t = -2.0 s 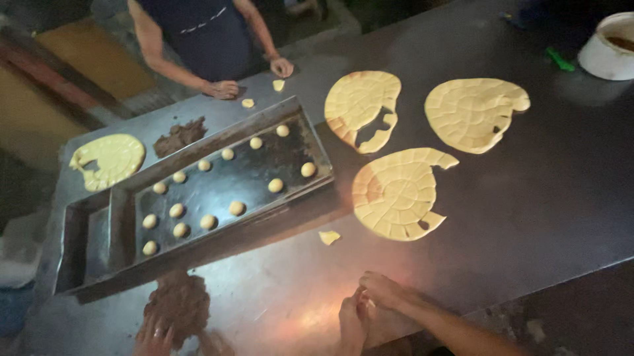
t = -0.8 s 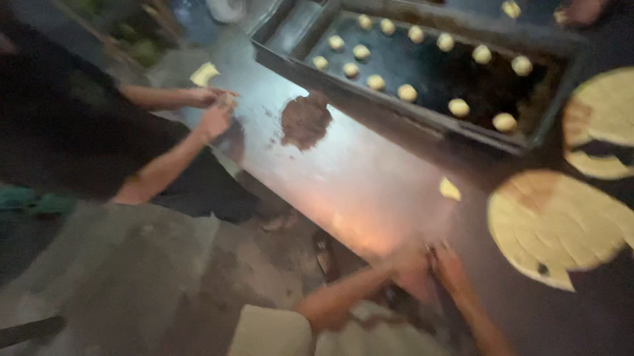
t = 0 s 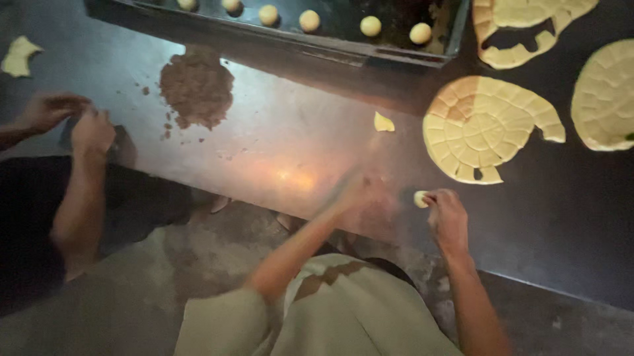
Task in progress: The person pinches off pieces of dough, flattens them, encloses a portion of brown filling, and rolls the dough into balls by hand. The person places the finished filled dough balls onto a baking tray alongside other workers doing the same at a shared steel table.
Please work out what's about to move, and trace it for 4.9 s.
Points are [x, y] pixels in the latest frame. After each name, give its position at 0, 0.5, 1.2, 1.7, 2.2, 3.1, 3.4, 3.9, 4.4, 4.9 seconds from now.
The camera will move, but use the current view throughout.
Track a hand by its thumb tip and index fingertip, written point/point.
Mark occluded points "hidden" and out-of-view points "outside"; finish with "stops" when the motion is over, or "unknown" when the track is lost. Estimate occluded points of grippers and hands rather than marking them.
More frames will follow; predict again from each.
yellow filled dough ball: [422, 199] [422, 207] [418, 203] [408, 210] hidden hidden hidden hidden [388, 192] [398, 140]
yellow dough piece: [383, 123] [384, 142] [258, 224] [278, 197] [268, 211] [268, 204] [262, 211] [277, 220] [288, 235] [266, 209]
left hand: [388, 180]/[388, 166] [396, 144]/[392, 134] [264, 219]/[262, 218] [282, 198]/[280, 196] [261, 203]/[266, 203] [257, 190]/[269, 193] [253, 198]/[267, 199] [268, 207]/[281, 209] [283, 226]/[291, 223] [266, 205]/[274, 199]
right hand: [422, 199]/[424, 196] [423, 217]/[420, 206] [418, 206]/[414, 199] [421, 207]/[421, 206] [387, 200]/[390, 191] [388, 193]/[393, 187] [385, 193]/[389, 185] [393, 174]/[400, 170] [376, 158]/[379, 139] [398, 144]/[408, 127]

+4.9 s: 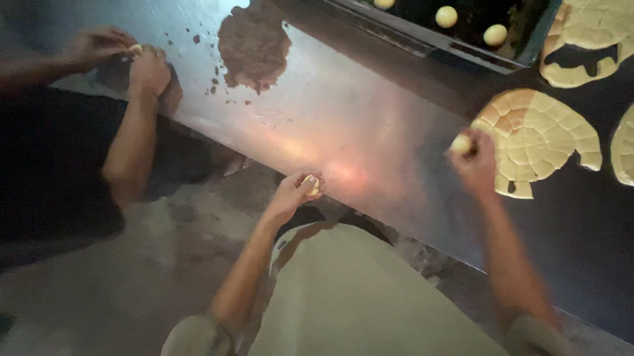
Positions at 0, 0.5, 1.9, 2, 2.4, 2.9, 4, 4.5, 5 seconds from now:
yellow filled dough ball: [461, 144] outside outside outside outside outside hidden hidden hidden
yellow dough piece: [312, 185] [291, 205] [241, 172] [243, 173] [264, 187] [267, 195] [409, 151] [394, 163] [388, 151]
left hand: [315, 181]/[321, 177] [297, 205]/[297, 195] [236, 172]/[247, 164] [235, 163]/[250, 164] [259, 173]/[269, 180] [259, 176]/[269, 190] [397, 152]/[403, 151] [390, 169]/[392, 158] [385, 151]/[389, 140]
right hand: [451, 147]/[464, 133] outside [291, 11]/[292, 4] [297, 13]/[299, 6] [303, 95]/[305, 92] [269, 97]/[272, 91] [420, 172]/[417, 157] [396, 171]/[395, 158] [393, 164]/[392, 151]

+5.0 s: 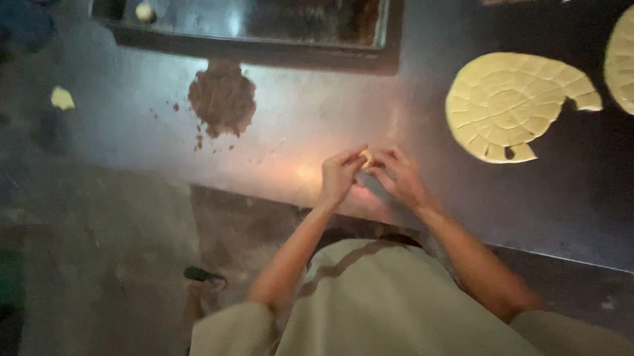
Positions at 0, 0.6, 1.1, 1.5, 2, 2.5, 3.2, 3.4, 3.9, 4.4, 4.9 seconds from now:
yellow dough piece: [366, 158] [371, 172] [369, 166] [366, 167] [473, 213] [461, 213] [409, 161] [417, 169] [414, 178] [410, 174] hidden
yellow dough piece: [523, 152] [523, 152] [523, 152] [523, 152] [523, 152] [508, 155] [334, 153] [288, 207] [286, 164] [299, 183] [307, 205]
left hand: [363, 159]/[366, 147] [368, 167]/[372, 158] [363, 166]/[368, 158] [368, 171]/[361, 150] [424, 170]/[429, 163] [526, 183]/[529, 182] [329, 160]/[330, 148] [284, 210]/[281, 198] [283, 174]/[283, 162] [295, 187]/[296, 172] [290, 207]/[297, 197]
right hand: [374, 170]/[368, 157] [374, 172]/[376, 162] [373, 169]/[367, 162] [374, 174]/[367, 163] [470, 210]/[473, 206] [466, 216]/[462, 202] [415, 163]/[412, 159] [429, 178]/[420, 170] [423, 179]/[422, 171] [421, 177]/[419, 171] [391, 170]/[392, 159]

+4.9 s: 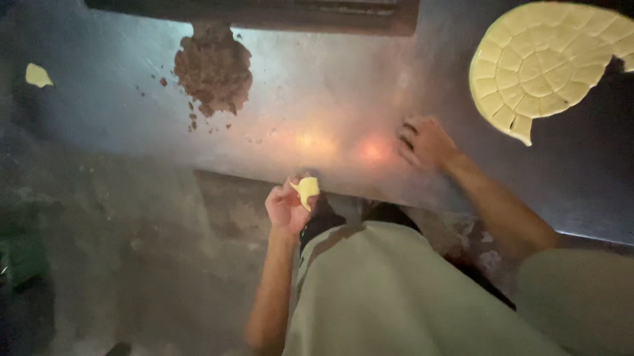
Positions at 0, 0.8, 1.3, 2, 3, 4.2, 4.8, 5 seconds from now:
yellow dough piece: hidden hidden [416, 134] [408, 129] [404, 127] [404, 125] outside outside
yellow dough piece: [307, 189] [294, 207] [294, 188] [296, 185] [295, 189] [295, 193] [275, 161] [263, 161]
left hand: [290, 191]/[297, 180] [283, 204]/[286, 193] [282, 178]/[290, 176] [285, 174]/[292, 173] [284, 177]/[289, 177] [292, 193]/[295, 182] [275, 163]/[279, 149] [267, 165]/[267, 151]
right hand: [398, 145]/[398, 132] [397, 131]/[401, 122] [406, 134]/[412, 124] [410, 128]/[406, 121] [410, 127]/[408, 123] [401, 87]/[403, 68] outside outside

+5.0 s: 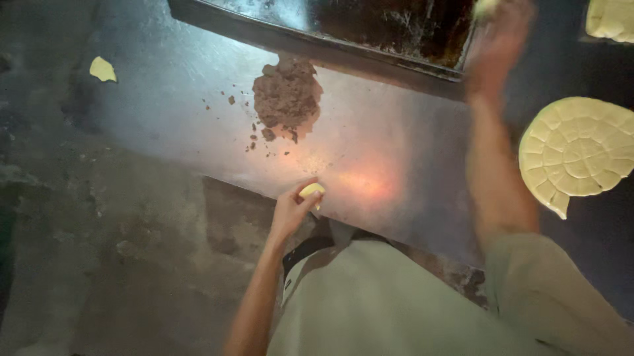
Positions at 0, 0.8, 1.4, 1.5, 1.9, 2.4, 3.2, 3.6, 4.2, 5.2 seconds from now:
yellow dough piece: [484, 7] [438, 42] stops
yellow dough piece: [312, 192] [296, 197] [277, 185] [276, 187] [288, 176] [282, 183] [286, 153] [292, 124] [298, 148] [414, 183]
small lump of brown filling: hidden hidden hidden hidden hidden hidden [300, 86] [292, 120] [297, 149] [412, 184]
left hand: [319, 197]/[317, 182] [288, 190]/[297, 187] [270, 163]/[277, 181] [270, 161]/[276, 179] [281, 170]/[292, 167] [274, 156]/[282, 178] [286, 152]/[286, 144] [284, 128]/[288, 117] [291, 153]/[293, 141] [408, 186]/[406, 161]
right hand: [470, 46]/[485, 25] [320, 76]/[321, 59] [314, 77]/[311, 60] [319, 74]/[315, 60] [324, 77]/[326, 62] [318, 90]/[316, 79] [296, 91]/[294, 79] [300, 122]/[295, 112] [315, 94]/[312, 89] [428, 196]/[418, 173]

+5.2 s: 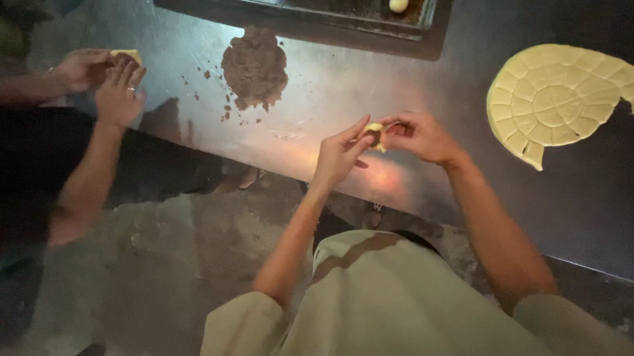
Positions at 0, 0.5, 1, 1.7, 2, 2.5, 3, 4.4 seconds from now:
yellow dough piece: [374, 136] [385, 146] [388, 160] [389, 159] [386, 151] [389, 148] [410, 151] [408, 165]
left hand: [369, 140]/[368, 117] [389, 151]/[387, 136] [383, 156]/[388, 142] [386, 157]/[390, 149] [382, 147]/[385, 136] [384, 145]/[381, 128] [405, 148]/[409, 138] [465, 115]/[469, 92]
right hand: [387, 146]/[377, 126] [389, 149]/[385, 142] [389, 160]/[385, 149] [394, 157]/[392, 152] [385, 158]/[384, 147] [392, 146]/[395, 145] [421, 149]/[420, 142] [562, 143]/[579, 134]

